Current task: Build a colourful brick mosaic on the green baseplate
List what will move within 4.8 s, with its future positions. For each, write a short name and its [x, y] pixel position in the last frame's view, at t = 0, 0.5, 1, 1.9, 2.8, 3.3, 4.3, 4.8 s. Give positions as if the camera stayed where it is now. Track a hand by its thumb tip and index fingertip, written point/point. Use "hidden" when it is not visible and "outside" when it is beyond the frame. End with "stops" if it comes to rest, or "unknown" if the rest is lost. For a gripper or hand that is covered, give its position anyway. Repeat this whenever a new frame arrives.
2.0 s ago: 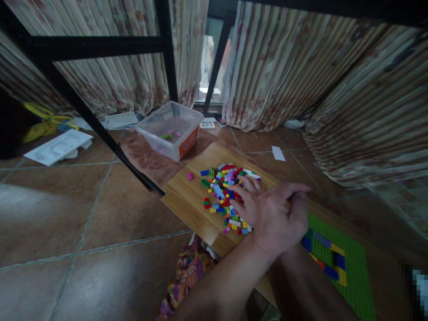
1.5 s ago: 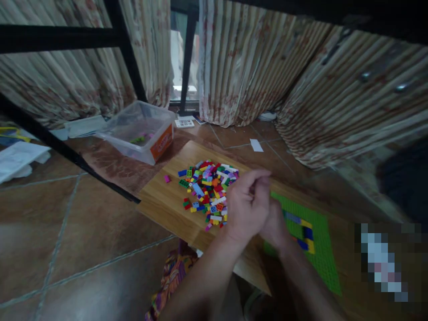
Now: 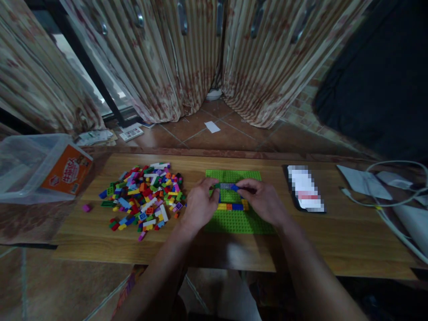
dark blue brick: [234, 187] [227, 190] [228, 188] [230, 193] [225, 194] [227, 195] [188, 212] hidden
left hand: [216, 190]/[220, 184] [220, 195]/[224, 188] [221, 195]/[224, 191] [222, 195]/[225, 192] [207, 189]/[213, 184] [175, 177]/[181, 175] [153, 180]/[159, 178] [152, 179]/[157, 178]
right hand: [238, 191]/[235, 187] [231, 191]/[229, 193] [233, 191]/[231, 195] [236, 193]/[232, 189] [225, 199]/[224, 191] [224, 199]/[228, 193] [184, 220]/[182, 209] [162, 226]/[156, 204]

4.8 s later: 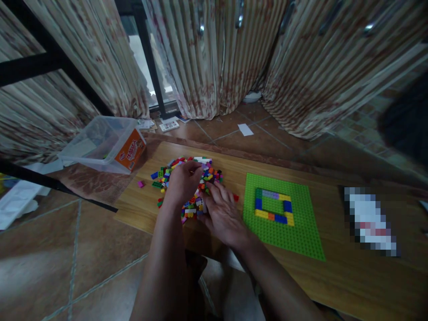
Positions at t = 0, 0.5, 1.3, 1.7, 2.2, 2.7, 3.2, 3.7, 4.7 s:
long white brick: [207, 203] [211, 203] [242, 200] [234, 207] [226, 211] [235, 219] [298, 191] [289, 196] [271, 197]
left hand: [202, 169]/[204, 169] [205, 168]/[207, 170] [248, 204]/[243, 205] [233, 194]/[227, 194] [221, 190]/[216, 191] [222, 186]/[217, 188] [255, 188]/[258, 182] [257, 196]/[259, 185] [259, 202]/[264, 188]
right hand: [202, 215]/[200, 193] [204, 214]/[209, 196] [229, 209]/[236, 193] [228, 216]/[226, 194] [232, 220]/[222, 212] [242, 223]/[237, 227] [303, 195]/[297, 198] [293, 199]/[290, 203] [277, 200]/[272, 203]

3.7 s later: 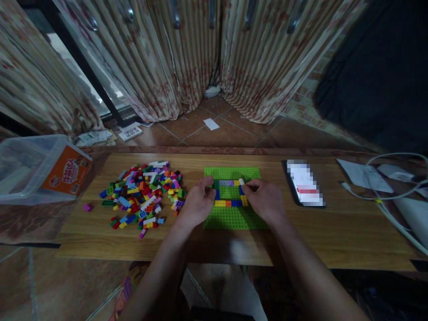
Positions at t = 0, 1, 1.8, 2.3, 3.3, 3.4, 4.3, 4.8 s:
long white brick: [241, 183] [225, 188] stops
left hand: [212, 191]/[215, 179] [214, 196]/[218, 181] [218, 197]/[224, 187] [217, 196]/[223, 187] [223, 199]/[223, 189] [224, 199]/[223, 189] [217, 193]/[221, 184] [171, 168]/[172, 163]
right hand: [244, 185]/[244, 189] [230, 189]/[228, 194] [251, 175]/[248, 176] [237, 181]/[239, 178] [237, 184]/[236, 178] [236, 184]/[235, 178] [244, 178]/[241, 174] [242, 177]/[240, 175]

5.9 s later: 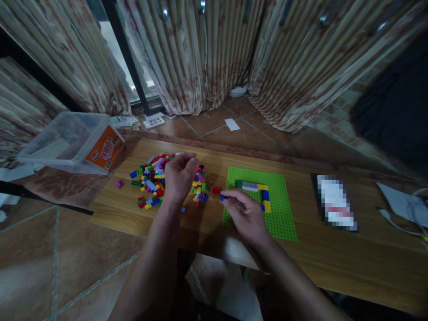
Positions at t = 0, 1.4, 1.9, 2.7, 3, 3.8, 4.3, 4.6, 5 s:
dark blue brick: [223, 197] [211, 206] stops
red brick: [216, 190] [216, 190] [213, 192] [263, 196] [260, 194] stops
left hand: [199, 159]/[198, 157] [200, 165]/[203, 163] [201, 167]/[205, 164] [221, 175]/[226, 175] [230, 186]/[236, 186] [225, 186]/[230, 188] stops
right hand: [225, 202]/[219, 196] [215, 206]/[210, 199] [214, 193]/[207, 192] [263, 192]/[261, 194] [261, 186]/[257, 189] [263, 194]/[262, 190] [263, 196]/[259, 192] stops

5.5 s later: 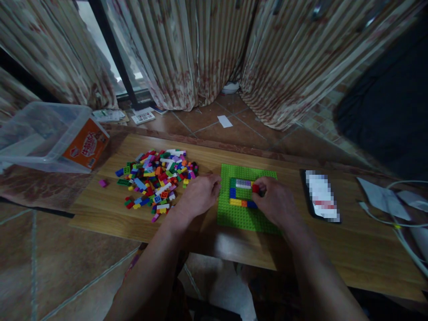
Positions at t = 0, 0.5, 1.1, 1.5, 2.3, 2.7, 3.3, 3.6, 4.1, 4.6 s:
left hand: [218, 186]/[220, 190] [223, 186]/[228, 186] [247, 198]/[248, 198] [249, 200]/[250, 197] [249, 201]/[252, 190] [251, 203]/[256, 192] [250, 202]/[255, 193] [248, 202]/[255, 193] [226, 167]/[229, 161] [203, 159]/[206, 154]
right hand: [257, 192]/[253, 189] [256, 192]/[253, 188] [256, 192]/[252, 191] [256, 194]/[252, 190] [260, 188]/[258, 188] [259, 188]/[257, 188] [259, 188]/[256, 189] [258, 187]/[256, 189] [264, 178]/[261, 182] [206, 211]/[202, 205]

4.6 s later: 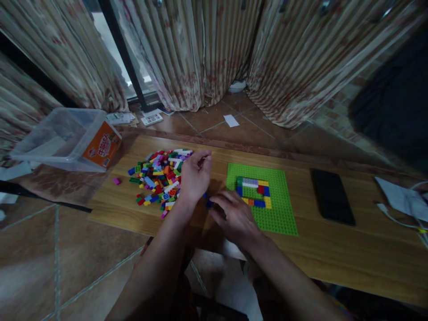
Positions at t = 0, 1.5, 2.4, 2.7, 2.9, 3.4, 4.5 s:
dark blue brick: [209, 204] [270, 178] [253, 184] [252, 188] stops
left hand: [210, 157]/[213, 153] [239, 178]/[244, 175] [253, 188]/[257, 184] [245, 188]/[247, 185] [245, 192]/[246, 191] [246, 192]/[246, 192] [245, 187]/[247, 190]
right hand: [213, 209]/[208, 202] [271, 173]/[268, 175] [257, 188]/[253, 183] [257, 191]/[254, 187] [256, 192]/[254, 187] [262, 186]/[260, 183] [259, 186]/[258, 182]

